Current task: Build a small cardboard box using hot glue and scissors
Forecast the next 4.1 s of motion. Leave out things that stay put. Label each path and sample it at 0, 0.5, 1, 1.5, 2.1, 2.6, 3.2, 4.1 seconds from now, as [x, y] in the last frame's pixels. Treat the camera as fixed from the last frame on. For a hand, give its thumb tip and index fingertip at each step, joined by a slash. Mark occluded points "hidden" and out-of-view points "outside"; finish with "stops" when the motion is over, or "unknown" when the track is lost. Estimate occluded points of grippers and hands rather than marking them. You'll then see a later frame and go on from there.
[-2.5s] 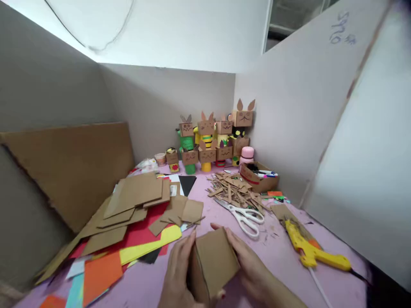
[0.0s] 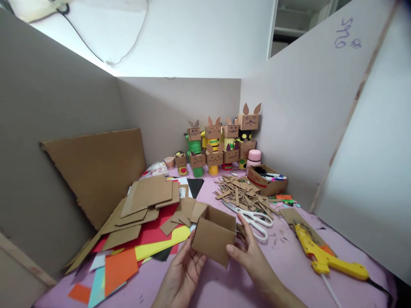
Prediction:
open square cardboard box frame: [215, 234] [216, 236] [209, 247] [207, 251] [224, 246] [226, 243] [222, 247] [214, 240]
left hand: [194, 243]/[195, 230] [198, 239]/[200, 231] [193, 239]/[205, 236] [189, 239]/[201, 238] [200, 246]/[200, 226] [203, 247]/[202, 228] [203, 246]/[193, 223] [194, 250]/[184, 226]
right hand: [229, 244]/[238, 213] [233, 247]/[242, 211] [228, 285]/[238, 217] [239, 243]/[236, 216] [241, 233]/[233, 219] [241, 230]/[234, 220] [245, 222]/[232, 223] [239, 258]/[241, 215]

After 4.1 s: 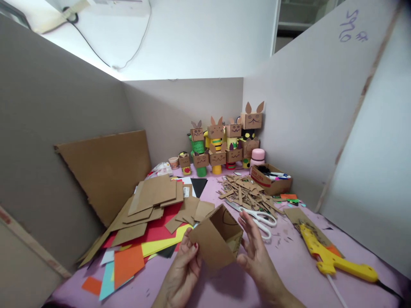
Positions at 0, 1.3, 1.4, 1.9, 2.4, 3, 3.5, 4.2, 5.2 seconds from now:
open square cardboard box frame: [217, 238] [221, 238] [221, 238] [221, 238] [221, 239] [220, 242] [225, 245] [226, 250] [222, 239]
left hand: [197, 247]/[188, 224] [201, 252]/[190, 222] [201, 252]/[190, 222] [201, 252]/[190, 222] [200, 251]/[189, 221] [201, 253]/[191, 220] [211, 266]/[206, 229] [222, 264]/[226, 236] [228, 266]/[229, 242]
right hand: [240, 255]/[243, 214] [247, 231]/[242, 219] [247, 231]/[242, 220] [246, 231]/[243, 221] [246, 231]/[242, 221] [245, 233]/[243, 225] [241, 233]/[239, 227] [247, 229]/[245, 219] [235, 247]/[243, 210]

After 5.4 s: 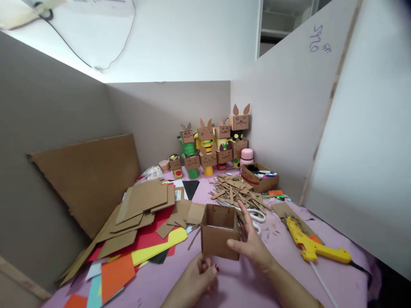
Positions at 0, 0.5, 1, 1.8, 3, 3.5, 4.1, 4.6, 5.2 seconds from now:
open square cardboard box frame: [220, 231] [216, 241] [217, 232] [212, 245] outside outside outside stops
left hand: [217, 263]/[211, 269] [215, 265]/[195, 223] [207, 252]/[195, 224] [207, 260]/[182, 220] outside/[203, 274] [206, 302]/[207, 263] [204, 299]/[211, 265] [204, 305]/[211, 267] [203, 301]/[208, 266]
right hand: [230, 242]/[239, 201] [224, 267]/[228, 208] unknown

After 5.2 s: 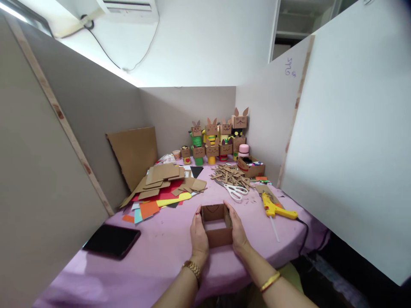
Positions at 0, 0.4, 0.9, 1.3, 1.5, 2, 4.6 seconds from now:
open square cardboard box frame: [216, 224] [217, 214] [219, 223] [218, 224] [215, 223] [213, 221] [214, 217]
left hand: [197, 213]/[202, 205] [199, 199]/[202, 193] [199, 208]/[200, 203] [201, 206]/[202, 203] [200, 204]/[200, 201] [196, 200]/[197, 200] [194, 191]/[195, 202]
right hand: [232, 208]/[224, 200] [228, 197]/[222, 191] [224, 206]/[222, 199] [222, 205]/[221, 199] [223, 203]/[221, 197] [224, 200]/[220, 197] [243, 104]/[243, 104]

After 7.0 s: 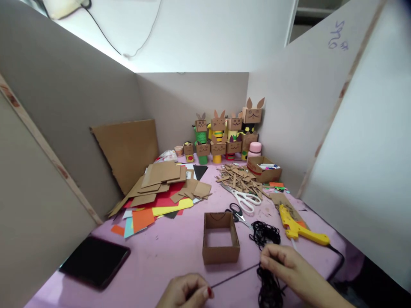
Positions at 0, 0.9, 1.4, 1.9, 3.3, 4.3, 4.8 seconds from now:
open square cardboard box frame: [220, 237] [208, 242] [213, 242] stops
bundle of black yarn: [267, 252] [266, 239] [265, 240] [264, 241] [258, 236] [261, 233] [262, 234]
right hand: [257, 259]/[267, 275] [232, 260]/[225, 238] unknown

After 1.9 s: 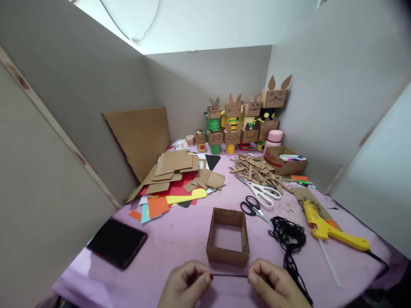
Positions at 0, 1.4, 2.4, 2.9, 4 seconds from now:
bundle of black yarn: [288, 240] [283, 234] [285, 230] stops
right hand: [246, 273]/[256, 290] [247, 256]/[249, 266] [256, 252]/[252, 254] [256, 258]/[250, 259] [254, 256]/[248, 261]

